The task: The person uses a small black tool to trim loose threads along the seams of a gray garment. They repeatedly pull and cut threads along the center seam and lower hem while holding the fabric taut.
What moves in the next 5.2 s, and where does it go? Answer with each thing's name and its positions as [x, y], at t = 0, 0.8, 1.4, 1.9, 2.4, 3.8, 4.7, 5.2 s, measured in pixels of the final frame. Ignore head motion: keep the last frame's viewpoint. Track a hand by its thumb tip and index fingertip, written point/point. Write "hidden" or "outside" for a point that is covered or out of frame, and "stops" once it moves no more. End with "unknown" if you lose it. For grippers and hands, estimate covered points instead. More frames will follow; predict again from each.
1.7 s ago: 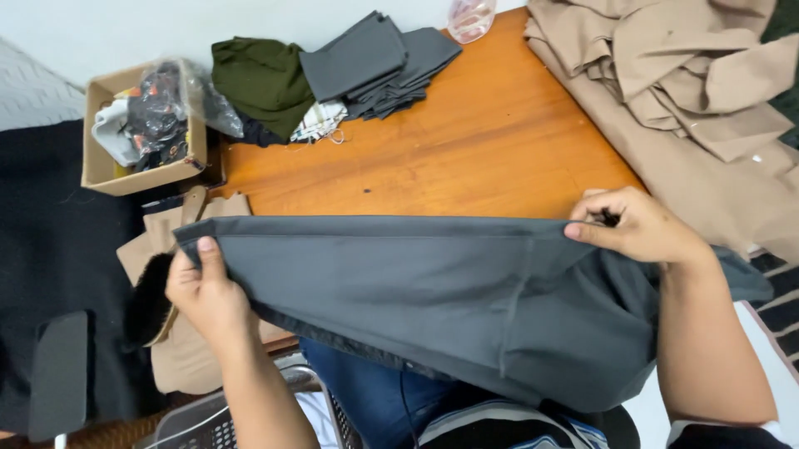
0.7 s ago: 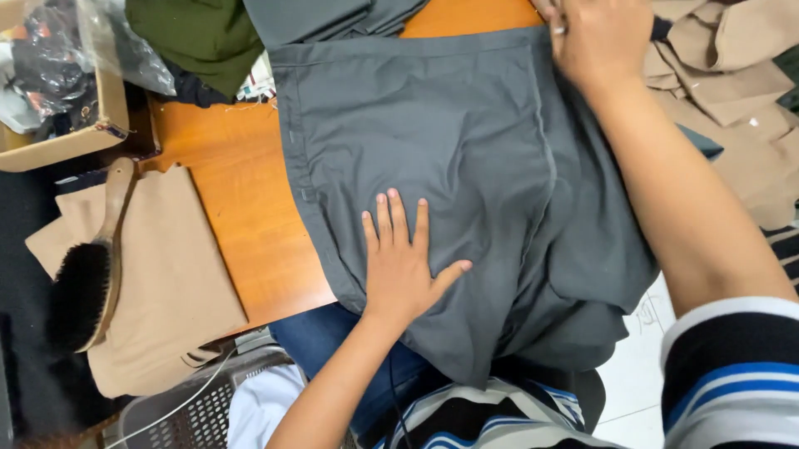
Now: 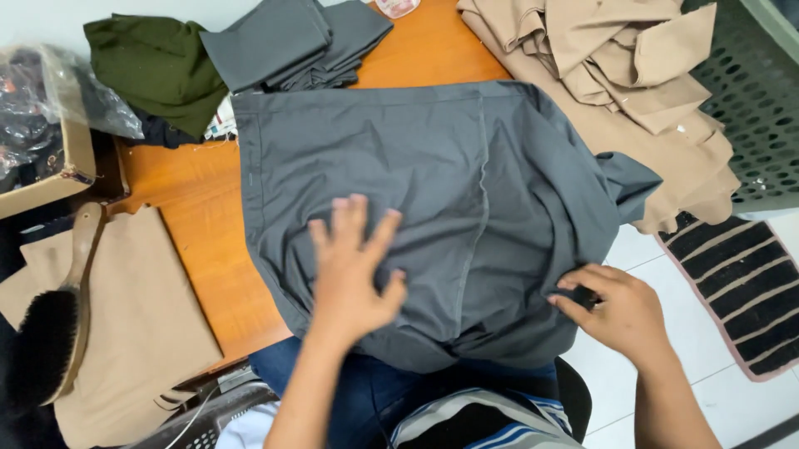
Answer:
gray garment: [437, 218] [426, 217] [436, 214] [442, 203] [443, 201] [443, 204] [443, 209] [442, 198]
black thread snips: [582, 296] [517, 226] [527, 243] [544, 298] [516, 282] [517, 247] [522, 263] [552, 254]
left hand: [399, 279]/[395, 214] [470, 222]/[472, 189] [478, 227]/[485, 224] [483, 237]/[487, 235] [482, 239]/[486, 235] [482, 260]/[480, 276] [480, 231]/[487, 234] [480, 237]/[487, 246]
right hand: [558, 298]/[561, 286] [486, 221]/[482, 218] [496, 230]/[489, 231] [536, 274]/[511, 256] [508, 255]/[489, 272] [494, 241]/[493, 237] [496, 264]/[505, 268] [538, 247]/[521, 248]

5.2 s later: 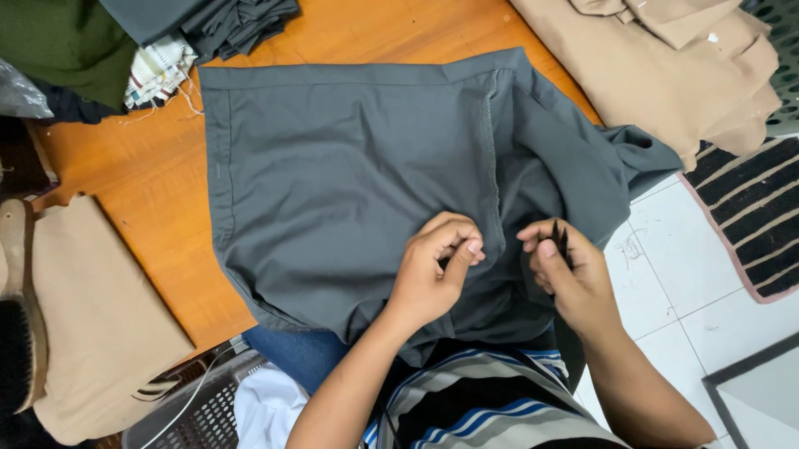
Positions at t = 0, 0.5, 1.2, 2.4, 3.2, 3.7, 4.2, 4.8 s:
gray garment: [424, 193] [417, 197] [420, 190] [432, 212] [437, 217] [419, 220] [306, 127] [338, 142]
black thread snips: [561, 247] [525, 239] [537, 246] [531, 168] [643, 231] [679, 78] outside [509, 162]
left hand: [473, 237]/[481, 248] [478, 241]/[475, 225] [471, 247]/[481, 255] [475, 288]/[481, 253] [417, 254]/[377, 195] [148, 201]/[152, 193] [264, 172]/[192, 111] [324, 370]/[337, 362]
right hand: [544, 240]/[524, 239] [492, 236]/[486, 234] [506, 242]/[505, 243] [500, 165]/[516, 168] [606, 217]/[644, 199] [621, 69]/[660, 66] outside [471, 165]/[479, 148]

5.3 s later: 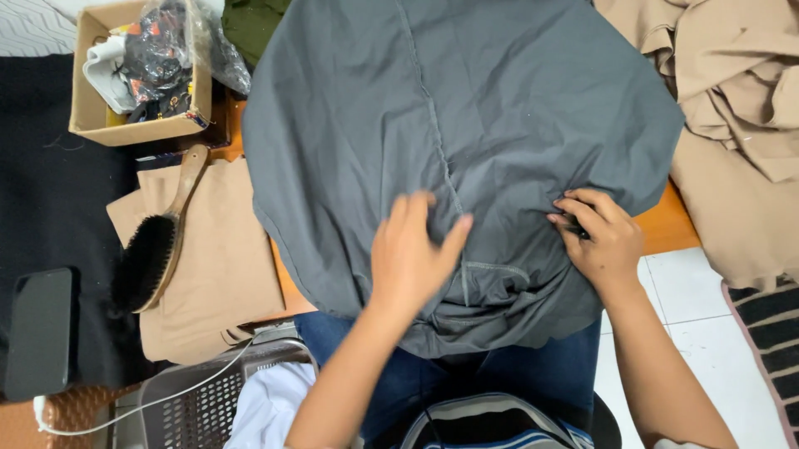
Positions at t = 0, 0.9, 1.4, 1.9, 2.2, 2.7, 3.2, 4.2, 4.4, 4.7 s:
gray garment: [456, 162] [450, 158] [441, 150] [431, 145] [433, 150] [433, 146] [435, 147] [419, 165] [420, 173] [417, 182]
black thread snips: [576, 226] [577, 227] [445, 175] [449, 168] [447, 169] [448, 161] [452, 159] [443, 163] stops
left hand: [469, 225]/[432, 218] [380, 194]/[391, 201] [447, 235]/[445, 239] [404, 196]/[407, 190] [410, 194]/[409, 188] [411, 175]/[411, 176] [404, 185]/[407, 186] [53, 430]/outside unknown
right hand: [557, 211]/[559, 205] [554, 209]/[558, 209] [444, 173]/[434, 165] [432, 182]/[432, 175] [432, 185]/[434, 176] [433, 180]/[433, 172] [435, 176]/[434, 171] [420, 174]/[425, 175] stops

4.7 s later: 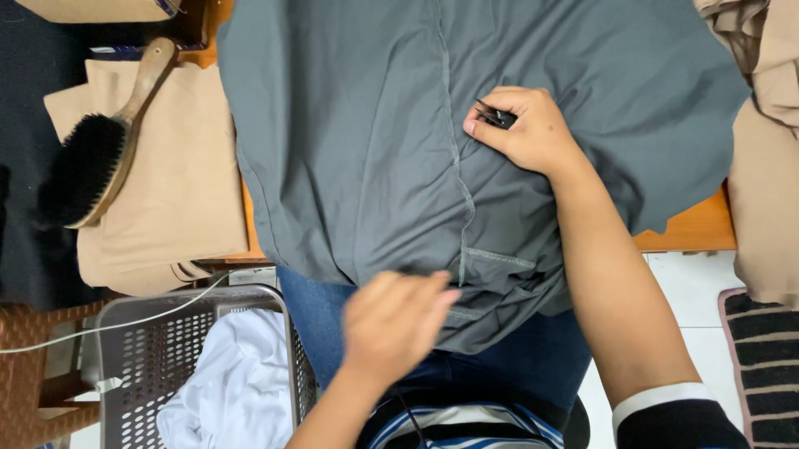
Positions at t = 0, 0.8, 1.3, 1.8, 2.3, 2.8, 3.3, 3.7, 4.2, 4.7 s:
gray garment: [462, 131] [474, 143] [480, 144] [485, 153] [489, 159] stops
black thread snips: [497, 117] [495, 115] [561, 104] [519, 272] [528, 274] [529, 272] [519, 271] [571, 262] [549, 311] [579, 290]
left hand: [439, 289]/[442, 281] [461, 272]/[460, 286] [468, 265]/[459, 252] [484, 265]/[491, 271] [494, 267]/[501, 273] [496, 267]/[501, 273] [497, 274]/[503, 275] [496, 271]/[499, 279] [497, 273]/[502, 274] [494, 265]/[500, 272]
right hand: [466, 124]/[474, 127] [467, 121]/[475, 126] [525, 91]/[526, 92] [509, 284]/[514, 260] [518, 276]/[531, 261] [519, 273]/[533, 258] [511, 279]/[524, 259] [545, 263]/[553, 243] [509, 281]/[515, 276] [546, 283]/[541, 281]

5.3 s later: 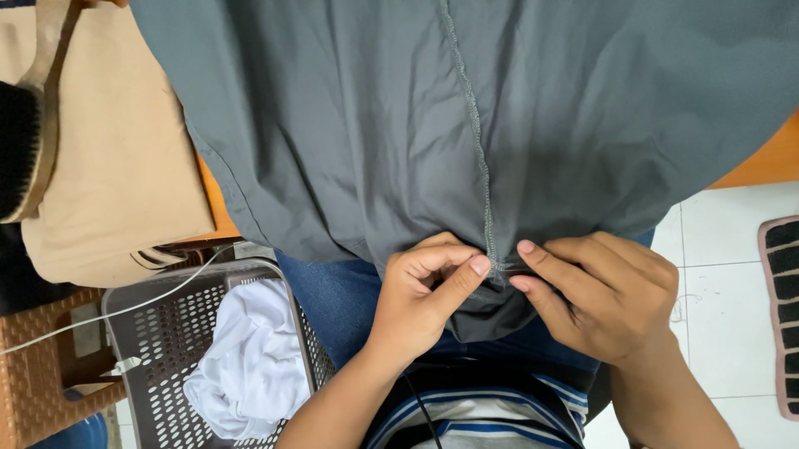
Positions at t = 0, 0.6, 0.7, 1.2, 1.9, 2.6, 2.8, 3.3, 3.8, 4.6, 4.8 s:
black thread snips: [527, 273] [519, 269] [519, 269] [517, 272] [523, 277] [523, 273] [524, 276] [552, 276] [546, 319] [558, 300] [562, 310]
left hand: [485, 262]/[490, 272] [484, 266]/[492, 273] [482, 264]/[490, 274] [484, 267]/[487, 279] [485, 268]/[490, 277] [485, 270]/[490, 274] [487, 270]/[491, 275] [487, 270]/[492, 279] [489, 270]/[496, 268] [506, 283]/[506, 264] [489, 274]/[493, 271]
right hand: [512, 272]/[522, 248] [501, 277]/[512, 253] [500, 276]/[512, 252] [496, 280]/[510, 256] [503, 277]/[517, 256] [504, 277]/[517, 255] [502, 279]/[514, 256] [521, 279]/[532, 247] [500, 270]/[501, 266] [518, 278]/[514, 288] [525, 304]/[524, 280]

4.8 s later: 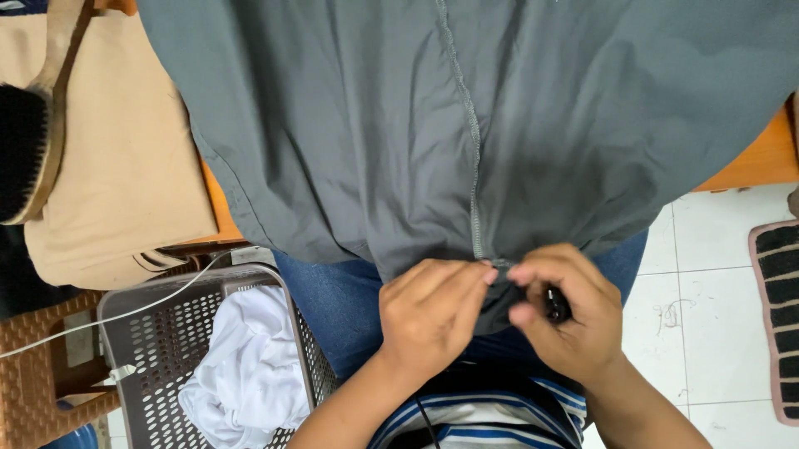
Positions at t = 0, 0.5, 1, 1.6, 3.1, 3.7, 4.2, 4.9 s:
gray garment: [462, 125] [468, 138] [464, 143] [463, 144] [476, 144] stops
black thread snips: [556, 303] hidden hidden hidden [516, 333] [513, 336] [511, 332] [516, 329]
left hand: [485, 269]/[489, 266] [469, 268]/[476, 281] [472, 272]/[478, 289] [476, 273]/[484, 288] [500, 274]/[497, 286] [505, 270]/[492, 303] [506, 270]/[495, 305] [509, 270]/[499, 310]
right hand: [519, 298]/[519, 276] [506, 287]/[511, 281] [497, 283]/[504, 281] [496, 279]/[503, 282] [517, 308]/[509, 300] [514, 304]/[514, 299] [515, 301]/[512, 296] [529, 292]/[534, 286]

